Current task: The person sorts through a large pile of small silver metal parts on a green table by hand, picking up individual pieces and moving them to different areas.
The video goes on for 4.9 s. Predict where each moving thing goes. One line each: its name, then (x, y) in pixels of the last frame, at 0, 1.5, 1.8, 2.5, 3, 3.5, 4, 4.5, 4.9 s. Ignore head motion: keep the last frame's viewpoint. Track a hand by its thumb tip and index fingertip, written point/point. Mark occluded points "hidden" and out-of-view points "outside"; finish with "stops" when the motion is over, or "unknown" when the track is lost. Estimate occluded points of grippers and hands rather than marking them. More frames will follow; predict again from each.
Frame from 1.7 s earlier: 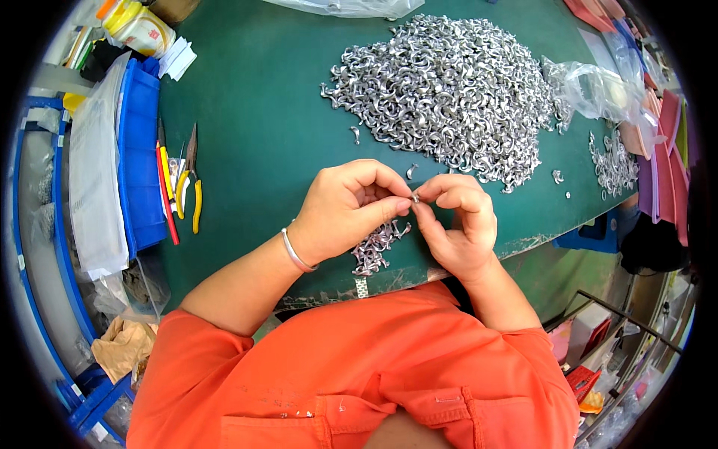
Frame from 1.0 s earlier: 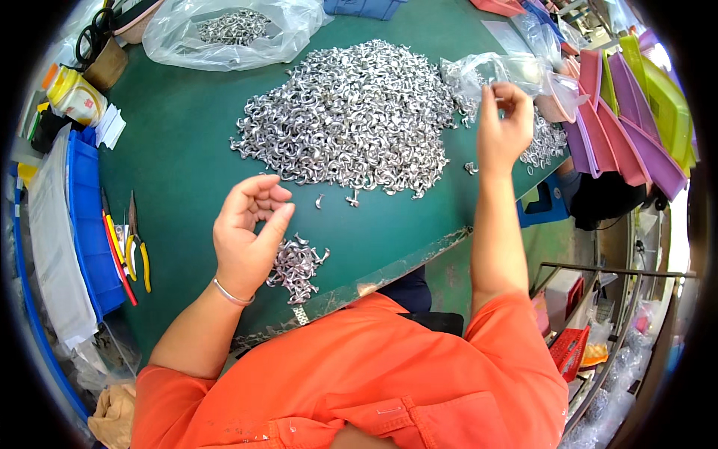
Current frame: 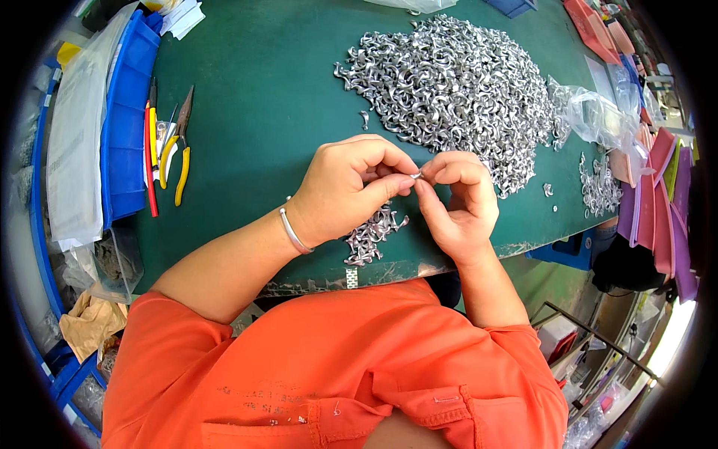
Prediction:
small curved silver metal part: (365, 119) (415, 173) (415, 175) (415, 174) (416, 174) hidden hidden hidden hidden
left hand: (404, 178)/(408, 166) (399, 174)/(412, 147) (402, 182)/(412, 152) (399, 175)/(409, 159) (401, 177)/(408, 162) (400, 186)/(411, 173) (397, 171)/(406, 162) (412, 197)/(420, 178) (410, 198)/(413, 189)
right hand: (417, 182)/(436, 176) (415, 183)/(441, 164) (418, 184)/(446, 164) (471, 179)/(472, 171) (430, 193)/(446, 188) (588, 136)/(594, 137) (441, 195)/(445, 191) (428, 198)/(444, 202) (424, 205)/(456, 190)

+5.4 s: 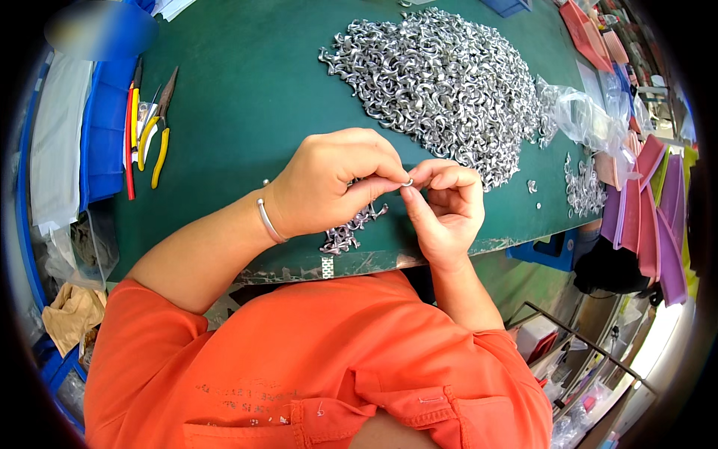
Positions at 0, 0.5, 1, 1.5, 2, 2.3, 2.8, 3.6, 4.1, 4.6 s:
small curved silver metal part: (407, 183) (409, 185) (467, 169) hidden hidden hidden hidden hidden hidden hidden
small curved silver metal part: (415, 167) (415, 167) (415, 167) (415, 167) (404, 179) (404, 177) (399, 181) hidden hidden hidden
small curved silver metal part: (446, 168) (446, 168) (446, 168) (446, 168) hidden hidden hidden (424, 180) (388, 187) (386, 189)
left hand: (389, 184)/(397, 178) (390, 195)/(394, 181) (384, 192)/(391, 183) (380, 170)/(389, 165) (393, 182)/(397, 170) (392, 176)/(394, 172) (385, 183)/(390, 174) (370, 180)/(385, 185) (376, 203)/(377, 179) (369, 192)/(378, 178)
right hand: (402, 192)/(435, 182) (406, 193)/(444, 187) (476, 162)/(500, 176) (474, 158)/(474, 157) (403, 185)/(430, 184) (400, 189)/(432, 185) (422, 184)/(450, 187) (425, 188)/(450, 194) (391, 199)/(418, 210) (390, 200)/(410, 208)

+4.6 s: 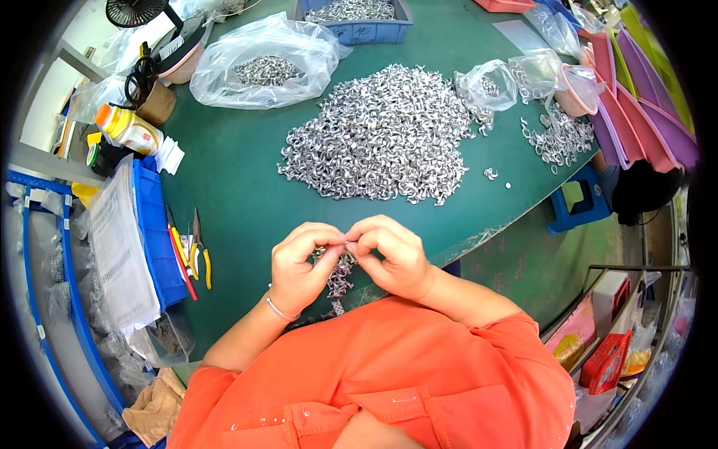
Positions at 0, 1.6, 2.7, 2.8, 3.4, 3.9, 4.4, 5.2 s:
small curved silver metal part: hidden hidden hidden hidden (363, 219) (362, 230) (356, 244) hidden
left hand: (339, 248)/(337, 237) (339, 242)/(326, 219) (317, 198)/(311, 180) (322, 205)/(316, 185) (327, 222)/(330, 210) (344, 235)/(345, 223) (349, 247)/(347, 232) (332, 256)/(334, 248)
right hand: (352, 248)/(361, 249) (348, 241)/(364, 246) (366, 199)/(352, 191) (354, 224)/(336, 214) (376, 220)/(372, 215) (371, 231)/(376, 227) (359, 249)/(375, 244) (367, 227)/(364, 224)

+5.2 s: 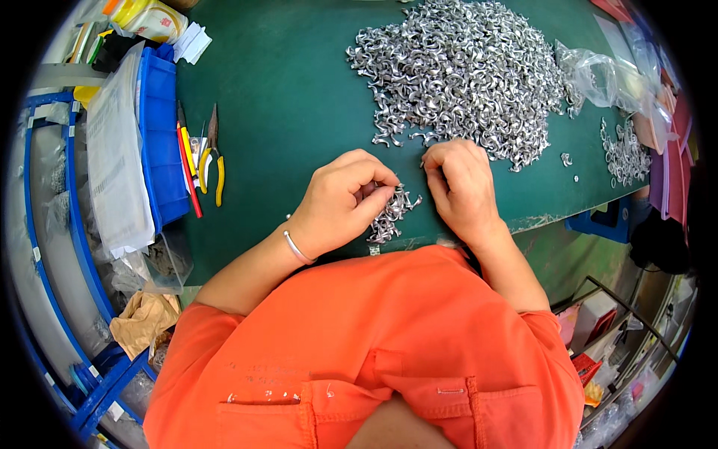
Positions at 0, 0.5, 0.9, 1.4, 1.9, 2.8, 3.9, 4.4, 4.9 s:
small curved silver metal part: (423, 164) (411, 189) hidden hidden hidden hidden hidden hidden hidden
small curved silver metal part: (416, 136) (416, 136) (416, 136) (411, 146) (403, 174) (405, 186) hidden hidden hidden
small curved silver metal part: hidden hidden hidden hidden hidden hidden (461, 150) (403, 200) (611, 89)
left hand: (385, 193)/(391, 185) (403, 194)/(405, 170) (393, 200)/(398, 187) (385, 169)/(385, 157) (393, 179)/(394, 170) (393, 184)/(390, 174) (389, 184)/(394, 179) (399, 204)/(400, 193) (392, 196)/(390, 196)
right hand: (432, 168)/(433, 165) (412, 196)/(436, 199) (432, 181)/(446, 185) (423, 149)/(428, 149) (408, 178)/(429, 167) (412, 189)/(431, 170) (470, 160)/(472, 159) (406, 210)/(421, 205) (605, 91)/(610, 92)

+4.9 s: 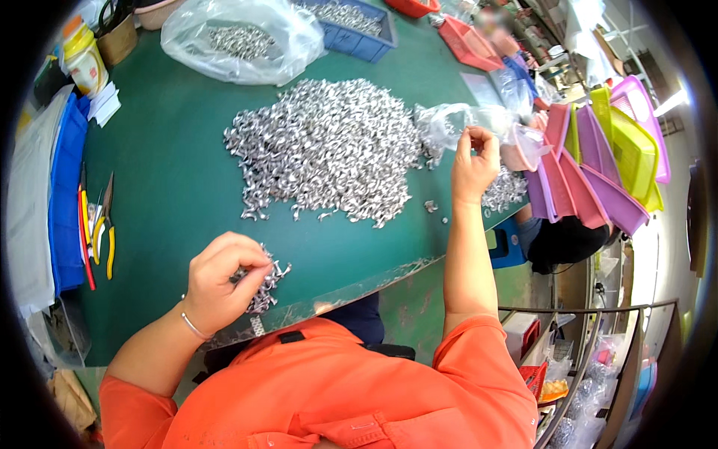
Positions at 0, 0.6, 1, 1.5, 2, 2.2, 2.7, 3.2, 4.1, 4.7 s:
small curved silver metal part: hidden hidden hidden hidden hidden hidden (358, 215) (446, 202) hidden hidden
left hand: (263, 266)/(260, 264) (262, 261)/(260, 257) (262, 263)/(258, 259) (261, 258)/(258, 255) (260, 257)/(258, 253) (262, 259)/(259, 252) (259, 258)/(258, 254) (251, 258)/(251, 253) (256, 254)/(255, 243) (250, 252)/(248, 246)
right hand: (460, 133)/(464, 133) (335, 235)/(325, 225) (388, 168)/(387, 159) (361, 183)/(344, 167) (342, 225)/(336, 219) (317, 242)/(319, 234) (360, 223)/(375, 221) (445, 207)/(450, 205) (326, 225)/(325, 220) (430, 164)/(430, 162)

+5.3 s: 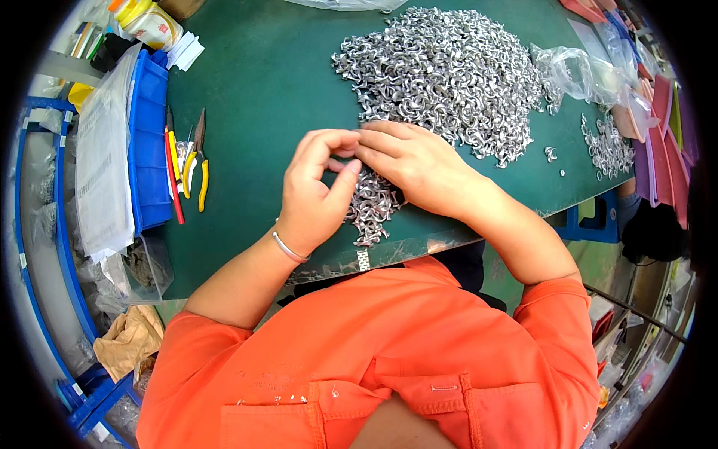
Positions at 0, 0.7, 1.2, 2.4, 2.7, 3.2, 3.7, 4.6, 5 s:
small curved silver metal part: hidden (439, 163) (402, 191) hidden hidden hidden hidden hidden hidden
small curved silver metal part: hidden hidden (433, 163) (433, 163) (428, 168) (402, 189) (399, 197) hidden hidden
small curved silver metal part: hidden hidden hidden hidden hidden hidden hidden (445, 164) (397, 189)
left hand: (353, 164)/(354, 137) (363, 174)/(367, 155) (387, 193)/(387, 172) (373, 186)/(375, 183) (375, 186)/(378, 183) (391, 196)/(392, 186) (384, 198)/(386, 193) (371, 189)/(376, 182) (390, 196)/(390, 185)
right hand: (389, 170)/(366, 149) (451, 167)/(452, 160) (406, 197)/(423, 184) (568, 90)/(566, 81) (440, 174)/(442, 170) (404, 192)/(421, 183) (397, 205)/(416, 191) (451, 167)/(453, 163) (399, 193)/(413, 182)

